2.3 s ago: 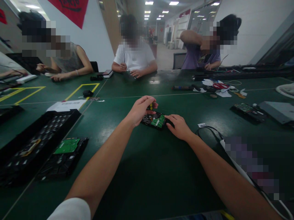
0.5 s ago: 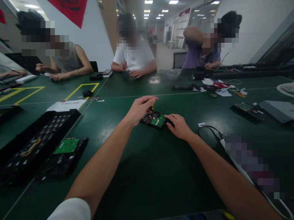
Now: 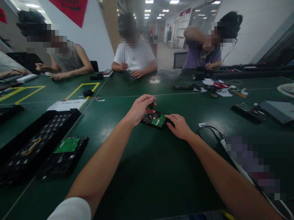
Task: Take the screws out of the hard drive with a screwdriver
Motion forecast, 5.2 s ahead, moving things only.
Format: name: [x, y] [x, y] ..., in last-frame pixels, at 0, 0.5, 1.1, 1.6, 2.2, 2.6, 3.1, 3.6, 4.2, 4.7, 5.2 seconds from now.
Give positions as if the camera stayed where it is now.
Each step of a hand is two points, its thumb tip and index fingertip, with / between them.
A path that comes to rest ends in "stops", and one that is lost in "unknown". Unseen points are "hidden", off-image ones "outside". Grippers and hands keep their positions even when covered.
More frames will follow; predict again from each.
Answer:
black and yellow screwdriver: [151, 106] [152, 106] [152, 106] [152, 106] [152, 104] [154, 105] [154, 105] [153, 105] [137, 113] [135, 118] hidden
left hand: [154, 98]/[155, 100] [155, 97]/[157, 100] [158, 99]/[156, 100] [156, 98]/[157, 99] [157, 98]/[158, 96] [162, 107]/[162, 100] [163, 108]/[163, 104] [160, 107]/[161, 105] [148, 117]/[147, 113] [144, 125]/[142, 118] [145, 125]/[145, 116]
right hand: [168, 123]/[165, 116] [168, 123]/[165, 116] [168, 123]/[165, 116] [168, 123]/[165, 116] [176, 118]/[175, 115] [179, 118]/[177, 116] [177, 117]/[176, 118] [178, 117]/[177, 118] [178, 117]/[176, 118] [181, 114]/[180, 116] [182, 114]/[180, 114]

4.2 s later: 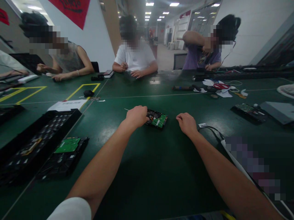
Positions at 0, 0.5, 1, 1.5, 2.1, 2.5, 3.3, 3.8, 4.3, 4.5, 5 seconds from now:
black and yellow screwdriver: [138, 114] [135, 118] hidden hidden hidden hidden hidden hidden hidden hidden [146, 121]
left hand: [149, 118]/[147, 114] [145, 125]/[142, 118] [146, 126]/[145, 116] [146, 127]/[146, 117] [146, 128]/[146, 117] [146, 127]/[146, 116] [146, 127]/[146, 117] [146, 127]/[146, 117] [146, 126]/[145, 117] [147, 128]/[147, 118] [148, 128]/[150, 115]
right hand: [178, 117]/[177, 118] [181, 115]/[180, 116] [183, 115]/[180, 114] [164, 123]/[162, 123] [161, 122]/[160, 122] [161, 124]/[160, 124] [162, 122]/[162, 123] [161, 123]/[160, 124] [163, 121]/[162, 117] [162, 119]/[163, 113] [166, 118]/[167, 116]

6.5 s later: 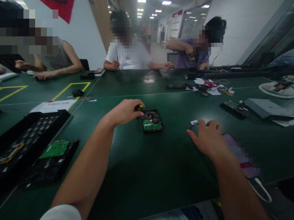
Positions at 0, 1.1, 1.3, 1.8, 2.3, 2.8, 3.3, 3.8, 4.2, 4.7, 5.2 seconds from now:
black and yellow screwdriver: [139, 108] [138, 105] [139, 103] [139, 104] [139, 104] [140, 103] [142, 106] [145, 113] [144, 112] [141, 109] [141, 110]
left hand: [143, 113]/[144, 108] [144, 109]/[145, 103] [144, 109]/[145, 102] [146, 108]/[147, 101] [146, 109]/[147, 102] [146, 109]/[147, 102] [145, 110]/[150, 104] [152, 108]/[154, 107] [149, 104]/[151, 107] [144, 101]/[146, 103] [148, 101]/[149, 106]
right hand: [188, 129]/[197, 122] [157, 118]/[162, 111] [157, 120]/[161, 112] [157, 121]/[159, 115] stops

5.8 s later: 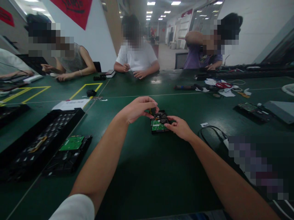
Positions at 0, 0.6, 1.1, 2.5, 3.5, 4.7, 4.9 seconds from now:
left hand: [159, 103]/[156, 106] [158, 103]/[159, 104] [157, 102]/[158, 106] [158, 103]/[160, 106] [159, 105]/[158, 109] stops

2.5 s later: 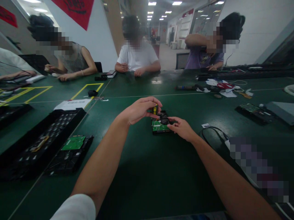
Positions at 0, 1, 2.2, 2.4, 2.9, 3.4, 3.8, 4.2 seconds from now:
right hand: [168, 126]/[167, 119] [168, 125]/[167, 118] [167, 125]/[168, 118] [167, 124]/[168, 118] [167, 123]/[167, 118] [168, 123]/[167, 117] [169, 122]/[166, 116] [168, 125]/[164, 125]

